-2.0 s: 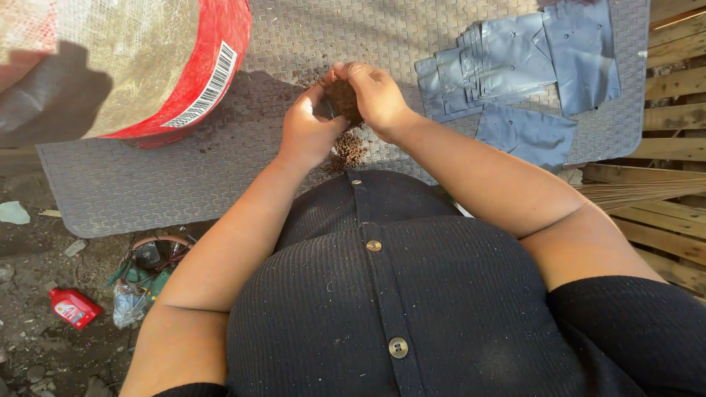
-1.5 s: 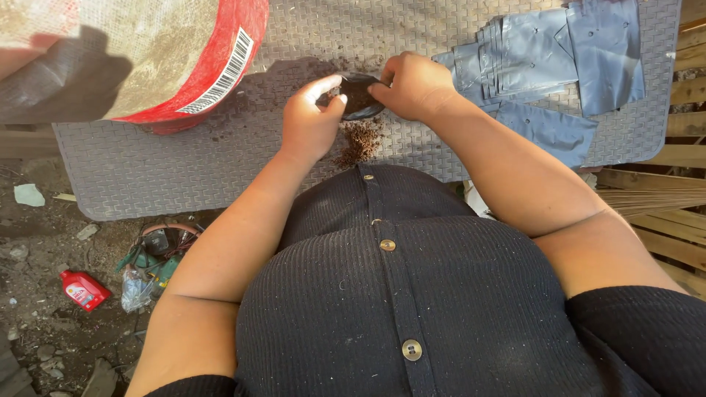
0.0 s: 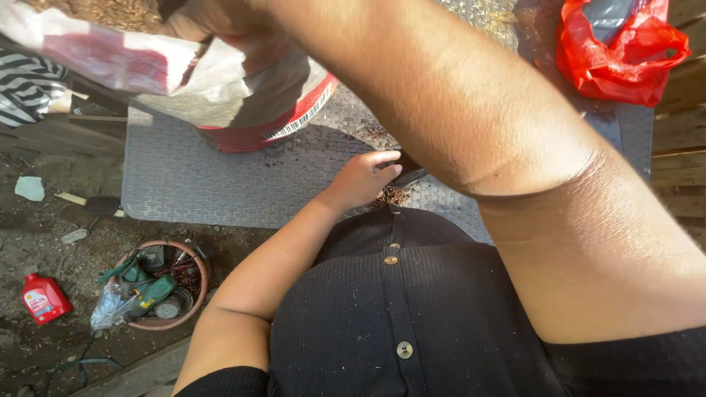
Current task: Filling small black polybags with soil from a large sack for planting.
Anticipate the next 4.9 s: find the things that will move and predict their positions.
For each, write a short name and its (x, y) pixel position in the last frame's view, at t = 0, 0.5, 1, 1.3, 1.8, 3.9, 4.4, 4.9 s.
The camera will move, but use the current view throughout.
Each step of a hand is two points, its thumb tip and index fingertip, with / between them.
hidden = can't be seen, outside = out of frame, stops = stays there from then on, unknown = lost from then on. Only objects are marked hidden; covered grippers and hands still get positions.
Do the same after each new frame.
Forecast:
small black polybag: (406, 171) (407, 164) (401, 155) (391, 160) (398, 154) (393, 156) (395, 162) (402, 156)
left hand: (398, 169)/(397, 154) (397, 167)/(397, 151) (386, 168)/(385, 140) (385, 167)/(384, 132) (382, 164)/(383, 126) (380, 164)/(385, 139) (384, 169)/(390, 138) (400, 171)/(395, 131)

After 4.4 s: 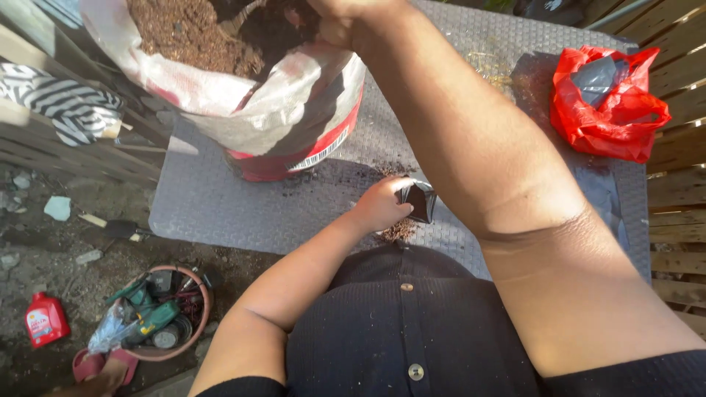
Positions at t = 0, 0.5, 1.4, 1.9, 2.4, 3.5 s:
left hand: (407, 208)/(413, 180) (422, 211)/(417, 174) (410, 201)/(414, 179) (397, 201)/(407, 172) (408, 209)/(420, 184) (407, 209)/(412, 182)
right hand: (312, 0)/outside (450, 167)/(456, 153) (436, 198)/(441, 181) (442, 196)/(448, 193) (228, 45)/(252, 38) (444, 99)/(442, 73)

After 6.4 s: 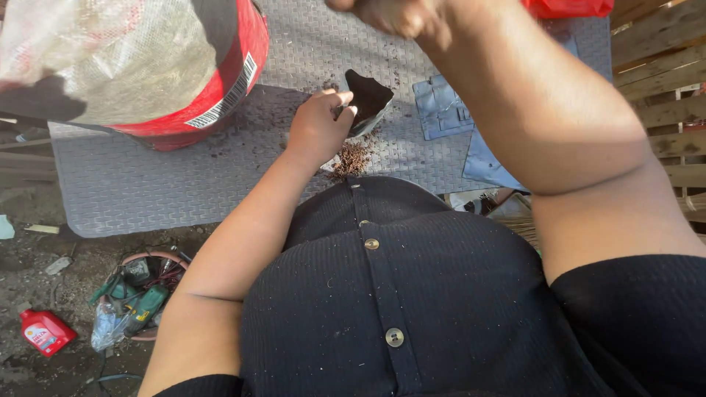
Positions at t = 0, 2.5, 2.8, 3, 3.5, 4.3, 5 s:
small black polybag: (366, 103) (359, 118) (351, 121) (347, 124) (358, 120) (339, 141) (350, 133)
left hand: (353, 113)/(350, 99) (342, 136)/(347, 109) (342, 132)/(338, 94) (342, 131)/(336, 94) (347, 132)/(343, 100) (353, 138)/(351, 120) (345, 141)/(338, 106)

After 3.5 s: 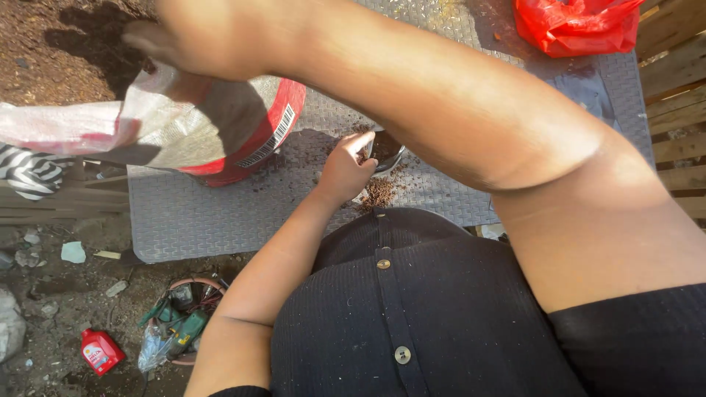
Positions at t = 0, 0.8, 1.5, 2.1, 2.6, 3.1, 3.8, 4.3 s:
small black polybag: (384, 151) (366, 169) (377, 162) (378, 168) (382, 149) (392, 156) (388, 151) (385, 147)
left hand: (374, 161)/(371, 134) (379, 166)/(378, 151) (372, 169)/(367, 139) (358, 168)/(366, 144) (364, 165)/(364, 135) (377, 165)/(379, 156) (386, 156)/(383, 143) (374, 162)/(368, 134)

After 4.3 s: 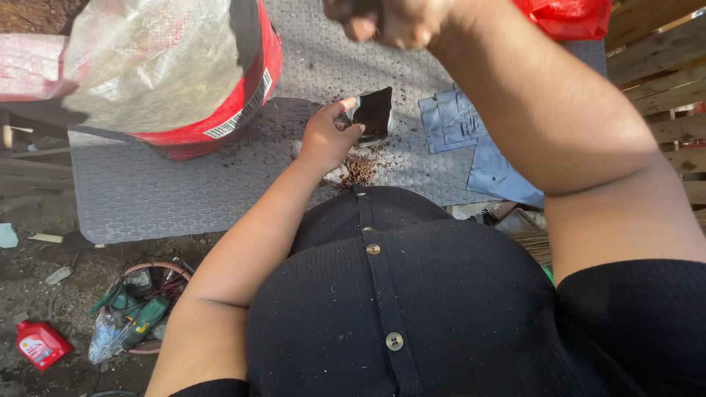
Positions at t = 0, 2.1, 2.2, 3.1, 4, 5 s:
small black polybag: (371, 115) (366, 129) (365, 129) (360, 145) (357, 145) (349, 155)
left hand: (360, 129)/(353, 101) (345, 142)/(353, 122) (348, 142)/(350, 118) (341, 152)/(341, 119) (339, 153)/(330, 113) (339, 153)/(336, 119)

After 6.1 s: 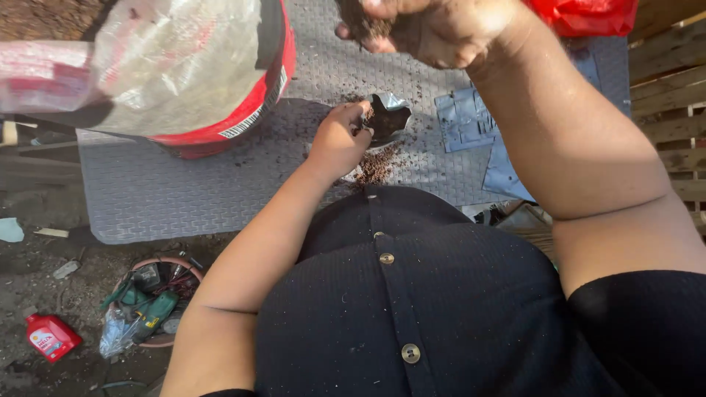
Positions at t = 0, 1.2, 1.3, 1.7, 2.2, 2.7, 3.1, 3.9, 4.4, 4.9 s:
small black polybag: (386, 120) (365, 122) (369, 131) (343, 124) (371, 117) (364, 133) (370, 125) (385, 133) (387, 145) (350, 22)
left hand: (371, 133)/(370, 106) (343, 129)/(326, 81) (340, 130)/(324, 83) (334, 135)/(313, 80) (346, 119)/(339, 94) (340, 114)/(327, 119) (341, 131)/(332, 109) (386, 161)/(362, 106) (361, 136)/(348, 147) (337, 50)/(332, 65)
right hand: outside (378, 99)/(373, 92) (357, 101)/(350, 102) (341, 133)/(351, 128) (384, 95)/(406, 90) (389, 126)/(401, 131) (396, 122)/(404, 100) (391, 160)/(395, 89) (402, 127)/(418, 130) outside

